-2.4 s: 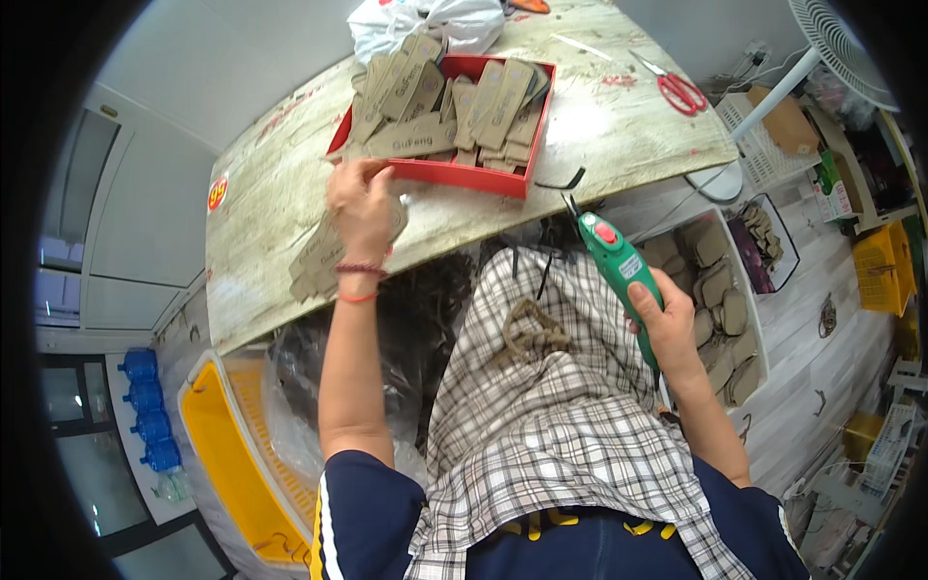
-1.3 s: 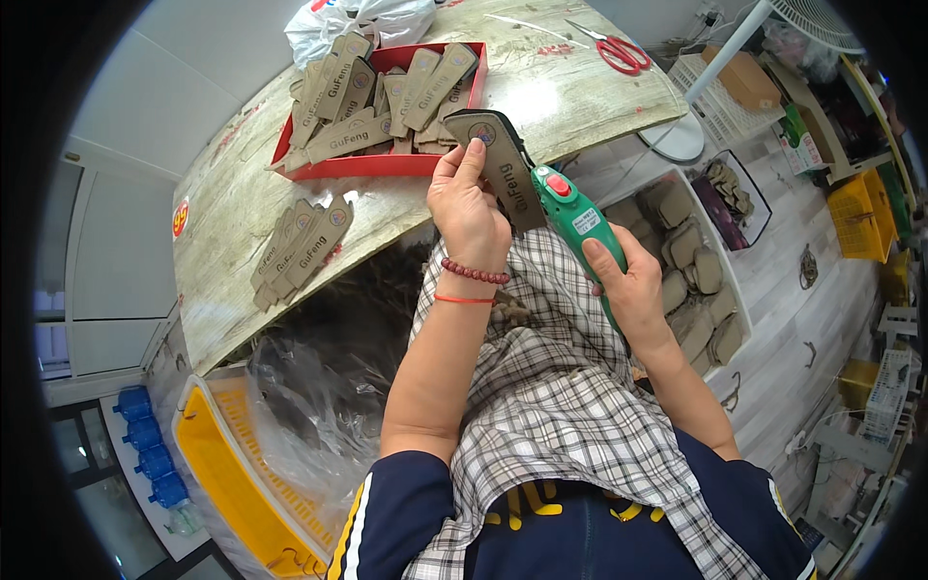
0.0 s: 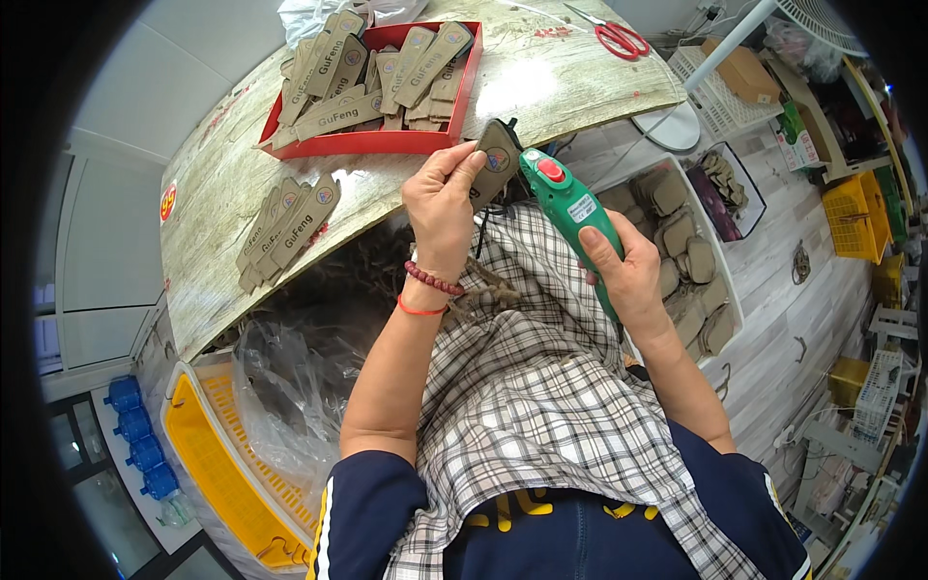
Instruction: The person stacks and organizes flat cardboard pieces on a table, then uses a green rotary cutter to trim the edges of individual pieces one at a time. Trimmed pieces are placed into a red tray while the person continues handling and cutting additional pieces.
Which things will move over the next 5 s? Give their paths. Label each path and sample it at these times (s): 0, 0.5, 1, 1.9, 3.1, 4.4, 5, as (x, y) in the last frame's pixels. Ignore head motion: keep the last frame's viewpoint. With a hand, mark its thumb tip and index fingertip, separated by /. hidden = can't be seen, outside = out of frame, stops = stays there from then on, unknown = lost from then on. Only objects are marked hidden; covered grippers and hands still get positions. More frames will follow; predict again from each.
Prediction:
tan GuFeng cardboard piece: (490, 168) (489, 172) (416, 182) (292, 230) stops
tan GuFeng cardboard piece: (432, 62) (432, 62) (432, 62) (432, 28) (502, 186) (478, 176) (457, 164)
left hand: (476, 156)/(479, 143) (479, 158)/(482, 147) (409, 170)/(413, 164) (428, 44)/(421, 34) (487, 156)/(486, 151) (473, 158)/(470, 151) (452, 148)/(455, 144)

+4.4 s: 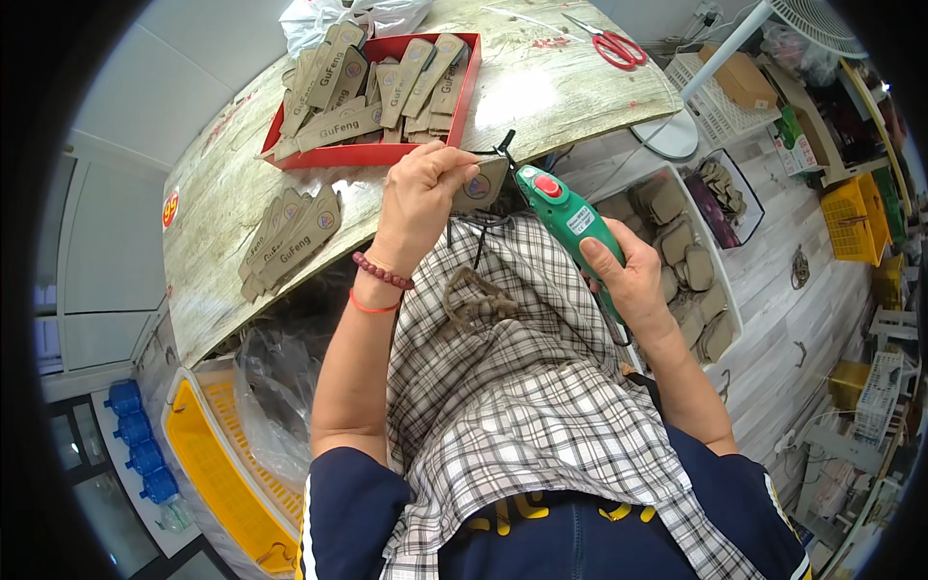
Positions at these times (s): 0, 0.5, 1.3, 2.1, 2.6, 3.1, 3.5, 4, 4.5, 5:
green electric cutter: (573, 220) (565, 217) (563, 227) (577, 230) (571, 221) (558, 195) (575, 212) (576, 211) (567, 218) (568, 207)
tan GuFeng cardboard piece: (477, 188) (457, 177) (487, 194) (357, 201) (305, 223) stops
tan GuFeng cardboard piece: (407, 80) (407, 80) (407, 80) (407, 80) (419, 61) (443, 118) (506, 167) (506, 194) (483, 170) (447, 188)
left hand: (472, 170)/(469, 163) (452, 160)/(455, 156) (478, 174)/(485, 169) (349, 186)/(352, 181) (430, 63)/(409, 63) (421, 95)/(418, 91) (483, 138)/(480, 138) (493, 168)/(492, 164) (472, 164)/(474, 146) (436, 184)/(443, 168)
right hand: (584, 243)/(580, 231) (572, 240)/(570, 230) (572, 247)/(572, 235) (584, 245)/(581, 234) (580, 238)/(579, 231) (566, 213)/(568, 203) (581, 234)/(581, 224) (583, 234)/(580, 223) (576, 240)/(574, 226) (578, 228)/(573, 216)

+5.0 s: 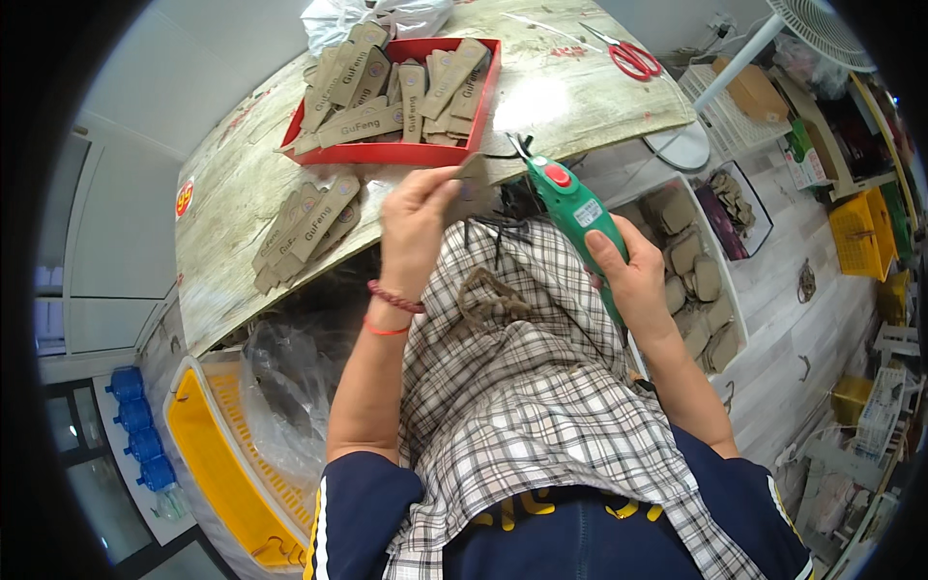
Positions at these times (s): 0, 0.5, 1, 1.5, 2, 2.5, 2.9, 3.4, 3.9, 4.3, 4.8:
tan GuFeng cardboard piece: (464, 190) (312, 220) (312, 220) (312, 220) (312, 220) (312, 220) (312, 220) hidden hidden hidden hidden
tan GuFeng cardboard piece: (452, 78) (452, 78) (457, 74) (517, 176) (527, 204) (507, 184) (483, 203) (328, 227) stops
tan GuFeng cardboard piece: (413, 101) (413, 101) (413, 101) (413, 101) (413, 101) (413, 101) (413, 101) (413, 101) (450, 67) (502, 140) (532, 179)
left hand: (452, 186)/(459, 171) (438, 68)/(422, 68) (445, 57)/(437, 49) (492, 151)/(487, 152) (509, 178)/(507, 178) (496, 172)/(498, 163) (474, 191)/(477, 184) (412, 84)/(400, 84) (439, 36)/(437, 36) (467, 116)/(469, 117) (507, 153)/(510, 150)

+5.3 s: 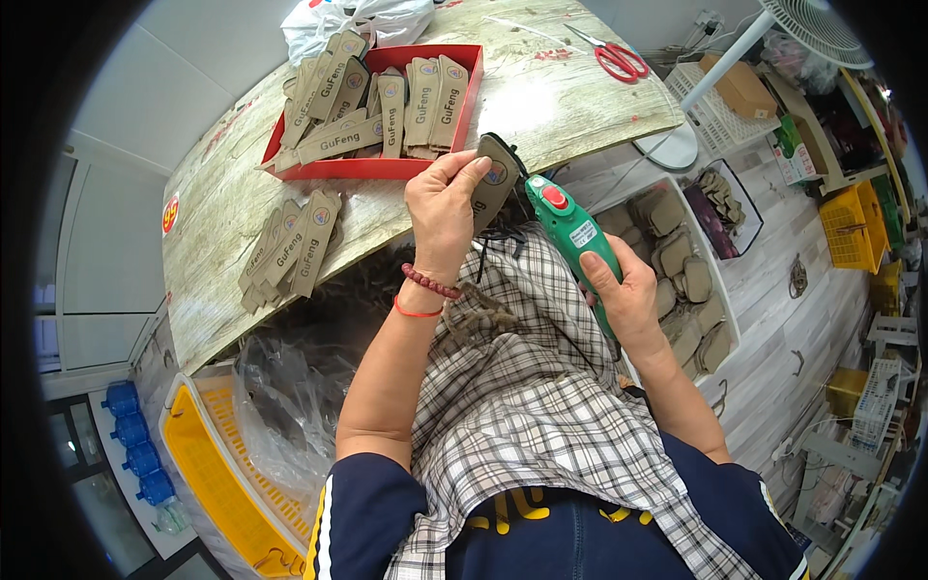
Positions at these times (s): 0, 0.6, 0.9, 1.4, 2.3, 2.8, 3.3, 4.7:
green electric cutter: (576, 233) (578, 228) (574, 233) (567, 234) (559, 223) (553, 221) (538, 199) (557, 232)
tan GuFeng cardboard piece: (493, 181) (494, 196) (481, 189) (303, 231) (255, 227) stops
tan GuFeng cardboard piece: (392, 115) (392, 115) (392, 115) (392, 115) (394, 88) (394, 91) (443, 136) (471, 184)
stack of tan cardboard pieces: (289, 249) (289, 249) (289, 249) (280, 256) (237, 250) stops
left hand: (485, 161)/(485, 154) (494, 179)/(496, 172) (484, 169)/(483, 169) (299, 197)/(295, 192) (403, 92)/(377, 93) (396, 98)/(374, 95) (408, 112)/(405, 114) (460, 170)/(462, 159)
right hand: (584, 256)/(581, 241) (585, 250)/(582, 236) (584, 256)/(581, 240) (575, 251)/(572, 237) (568, 240)/(567, 229) (562, 237)/(560, 226) (546, 219)/(549, 205) (566, 254)/(565, 238)

